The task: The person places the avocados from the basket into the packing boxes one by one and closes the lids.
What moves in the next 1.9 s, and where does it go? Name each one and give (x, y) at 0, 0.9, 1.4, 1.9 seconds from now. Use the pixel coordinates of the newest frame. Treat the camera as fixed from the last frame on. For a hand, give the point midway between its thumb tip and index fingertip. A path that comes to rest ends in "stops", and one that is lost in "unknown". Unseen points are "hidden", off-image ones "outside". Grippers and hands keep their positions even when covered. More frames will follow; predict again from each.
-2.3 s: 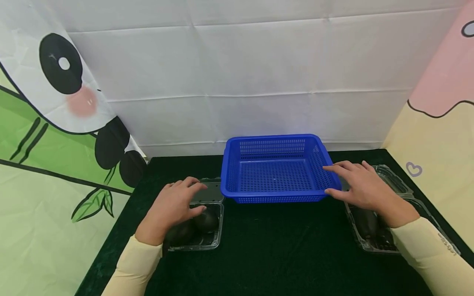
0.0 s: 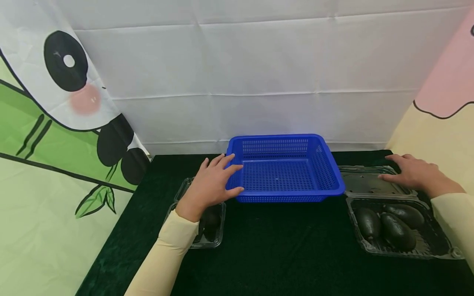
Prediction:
right hand: (377, 167) (379, 180) (383, 173) (390, 157)

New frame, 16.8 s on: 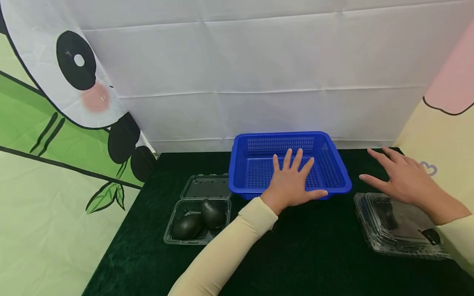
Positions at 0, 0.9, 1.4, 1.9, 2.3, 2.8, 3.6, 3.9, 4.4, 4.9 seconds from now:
left hand: (313, 174) (266, 150) unknown
right hand: (357, 163) (311, 146) (288, 150) unknown

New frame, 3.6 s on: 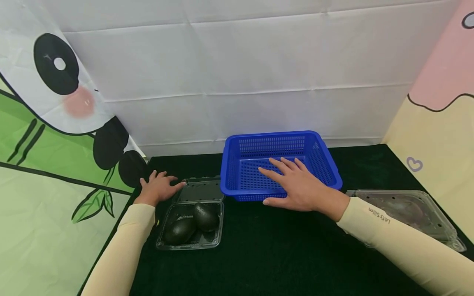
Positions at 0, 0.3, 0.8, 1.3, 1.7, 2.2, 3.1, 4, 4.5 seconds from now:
small clear plastic clamshell box: (193, 215) (191, 214) (190, 214) (188, 212) (189, 211) (186, 208) (185, 213) (187, 224) (187, 221)
left hand: (174, 181) (171, 186) (168, 189) (162, 184) (159, 177) (151, 169) (149, 188) (154, 208) (159, 216)

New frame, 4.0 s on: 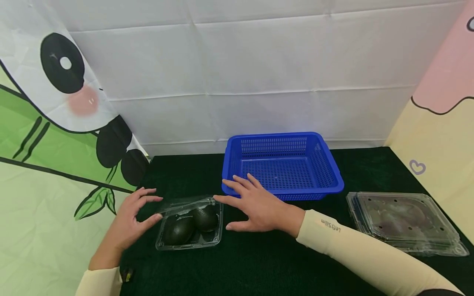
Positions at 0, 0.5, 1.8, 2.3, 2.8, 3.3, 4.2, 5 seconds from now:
small clear plastic clamshell box: (190, 223) (192, 219) (200, 218) stops
left hand: (156, 207) (161, 215) (167, 232) (164, 231) stops

